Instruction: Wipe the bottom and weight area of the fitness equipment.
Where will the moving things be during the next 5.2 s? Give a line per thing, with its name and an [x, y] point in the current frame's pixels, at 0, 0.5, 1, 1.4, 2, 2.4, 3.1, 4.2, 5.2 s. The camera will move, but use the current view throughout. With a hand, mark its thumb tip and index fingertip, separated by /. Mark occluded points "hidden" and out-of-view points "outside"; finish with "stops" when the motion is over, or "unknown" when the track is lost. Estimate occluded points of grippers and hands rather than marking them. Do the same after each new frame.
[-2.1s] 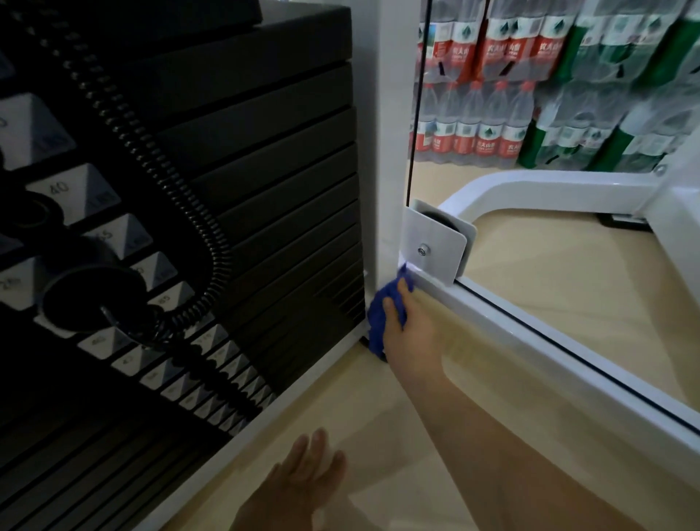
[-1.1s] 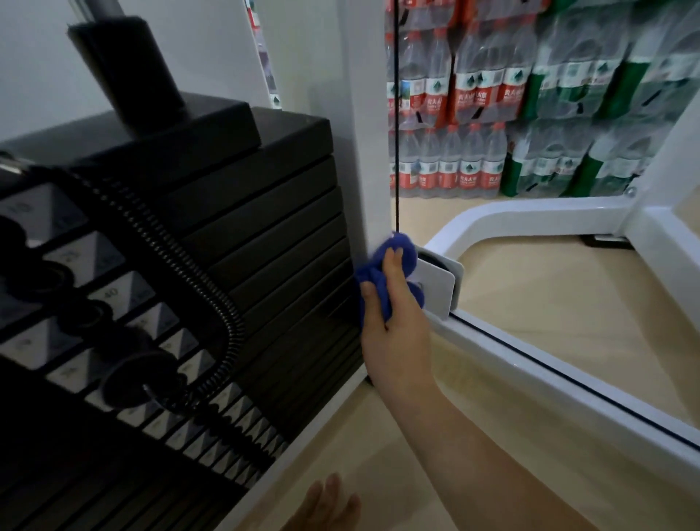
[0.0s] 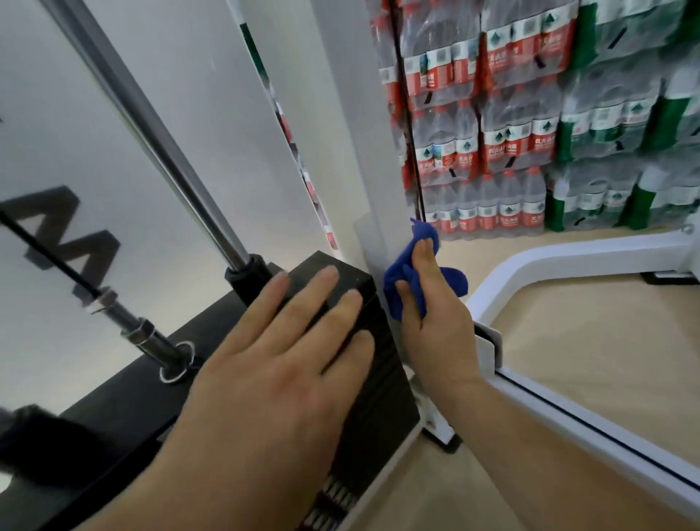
blue cleaning cloth: [419, 274] [413, 271] [406, 190] [391, 131] [376, 128] [373, 70] outside outside outside
left hand: [340, 376]/[358, 340] [314, 361]/[347, 297] [322, 360]/[335, 277] [318, 350]/[340, 277] [272, 351]/[273, 315] [280, 347]/[277, 304] [281, 352]/[280, 301] [281, 354]/[284, 294] [231, 3]/outside
right hand: [401, 284]/[420, 241] [405, 267]/[422, 227] [367, 228]/[392, 170] [355, 183]/[376, 117] [337, 178]/[359, 106] [328, 122]/[349, 43] outside outside [373, 37]/outside

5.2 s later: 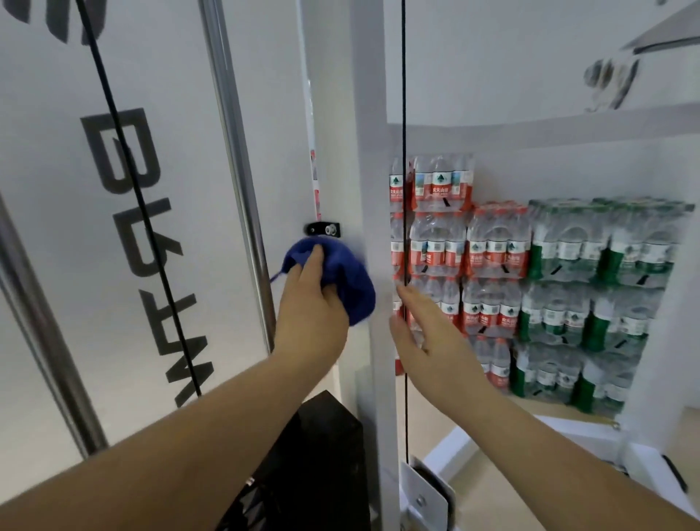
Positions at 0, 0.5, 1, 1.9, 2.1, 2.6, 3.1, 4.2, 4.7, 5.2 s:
blue cleaning cloth: [334, 274] [343, 298] [365, 378] outside outside outside outside outside outside outside
left hand: [329, 280]/[324, 241] [352, 327]/[349, 296] [349, 367]/[348, 358] outside/[342, 506] outside outside outside outside outside outside
right hand: [393, 316]/[395, 281] [412, 320]/[408, 284] [404, 364]/[403, 330] [357, 499]/[335, 516] outside outside outside outside outside outside

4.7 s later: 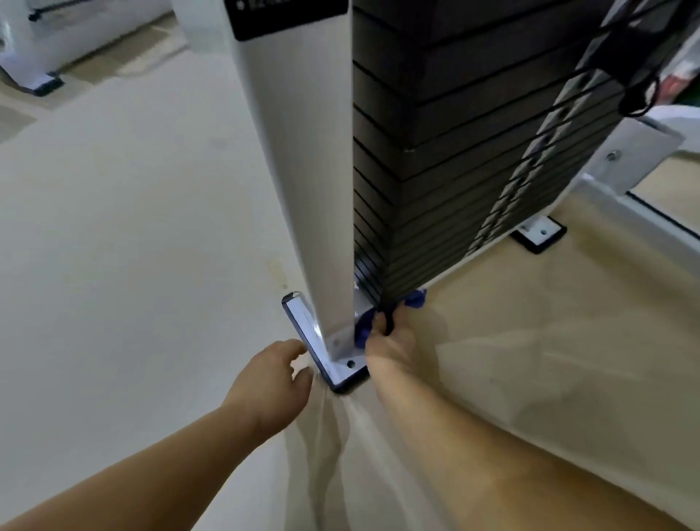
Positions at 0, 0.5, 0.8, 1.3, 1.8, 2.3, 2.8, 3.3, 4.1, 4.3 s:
blue cleaning cloth: [383, 317] [374, 343] [357, 348] [347, 364] [290, 399] [200, 337] [287, 313] [279, 321] [279, 327] [266, 332]
left hand: [307, 363]/[307, 338] [284, 402]/[280, 366] [272, 424]/[272, 365] [268, 425]/[272, 366] [289, 451]/[300, 363] [193, 339]/[198, 323] [284, 325]/[305, 290] [285, 313]/[309, 294] [313, 291]/[327, 289] [298, 300]/[311, 290]
right hand: [384, 310]/[393, 307] [367, 358]/[376, 346] [349, 366]/[361, 352] [334, 395]/[342, 375] [293, 401]/[294, 408] [248, 389]/[267, 363] [231, 450]/[257, 366] [227, 436]/[259, 355] [234, 442]/[259, 360] [233, 443]/[260, 361]

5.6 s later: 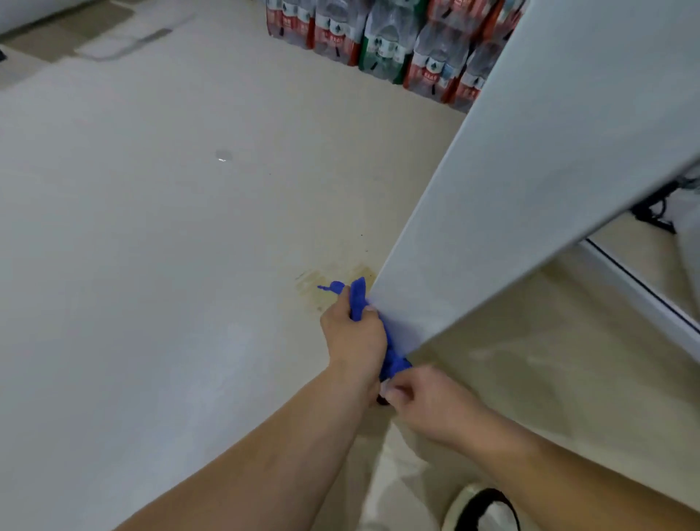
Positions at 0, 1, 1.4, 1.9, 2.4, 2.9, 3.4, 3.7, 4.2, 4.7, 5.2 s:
blue cleaning cloth: [374, 326] [364, 341] [372, 361] [425, 307] [496, 275] [554, 349] [595, 281] [545, 286] [444, 347] [409, 367] [422, 369]
left hand: [367, 310]/[378, 294] [359, 346]/[349, 320] [358, 352]/[355, 337] [388, 268]/[409, 268] [461, 249]/[493, 256] [544, 274]/[582, 271] [479, 211]/[463, 157] [418, 262]/[435, 187] [367, 326]/[378, 289] [345, 364]/[357, 327] [352, 370]/[365, 343]
right hand: [386, 389]/[388, 408] [503, 263]/[487, 210] [501, 268]/[492, 202] [542, 233]/[526, 190] outside [599, 267]/[551, 249] [655, 217]/[652, 210] [577, 264]/[569, 232] [443, 352]/[465, 322] [399, 384]/[425, 351] [417, 373]/[434, 348]

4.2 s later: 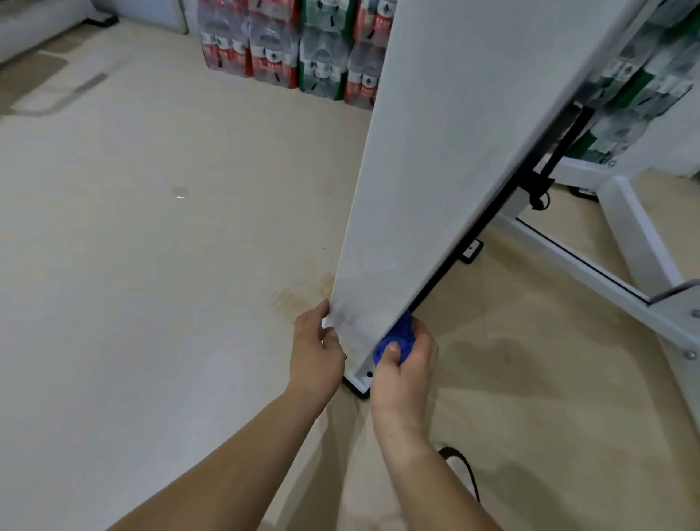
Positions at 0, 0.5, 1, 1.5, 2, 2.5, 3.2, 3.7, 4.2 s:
blue cleaning cloth: [396, 340] [376, 363] [386, 362] [356, 387] [478, 266] [651, 76] [696, 20] outside [688, 31]
left hand: [330, 334]/[335, 301] [319, 370]/[326, 336] [326, 374]/[335, 348] [335, 383]/[336, 366] [357, 278]/[352, 242] [383, 206]/[366, 162] [421, 197]/[373, 158] [425, 187]/[371, 158] [399, 150]/[397, 109]
right hand: [395, 345]/[410, 317] [368, 379]/[388, 346] [382, 366]/[393, 342] [358, 388]/[367, 365] [459, 258]/[532, 216] [612, 89]/outside [637, 27]/outside [621, 46]/outside [597, 62]/outside

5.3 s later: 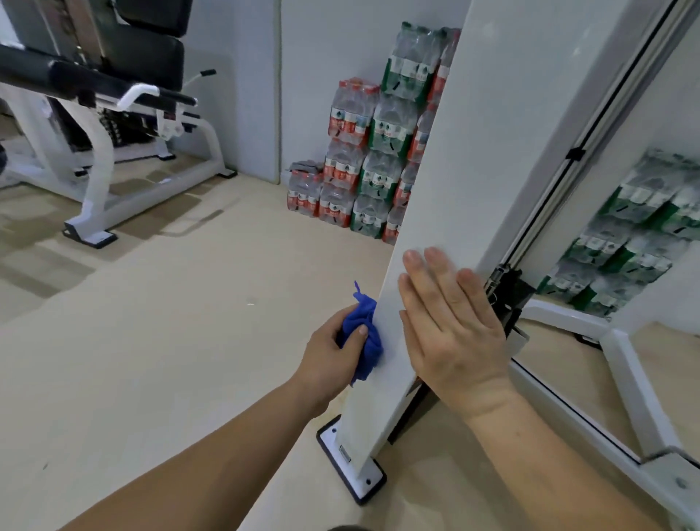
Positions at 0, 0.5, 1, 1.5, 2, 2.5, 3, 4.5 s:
blue cleaning cloth: [362, 334] [363, 314] [368, 302] [354, 348] [344, 401] [341, 404] [318, 437] [358, 320]
left hand: [362, 326]/[374, 306] [363, 308]/[377, 290] [365, 302]/[380, 284] [351, 354]/[363, 340] [340, 403]/[350, 401] [339, 408]/[347, 407] [316, 436]/[320, 439] [355, 319]/[361, 324]
right hand: [423, 301]/[417, 263] [411, 298]/[400, 262] [403, 296]/[405, 257] [375, 329]/[414, 314] [370, 336]/[400, 309] [356, 367]/[389, 349] [350, 369]/[375, 352] [405, 334]/[433, 286]

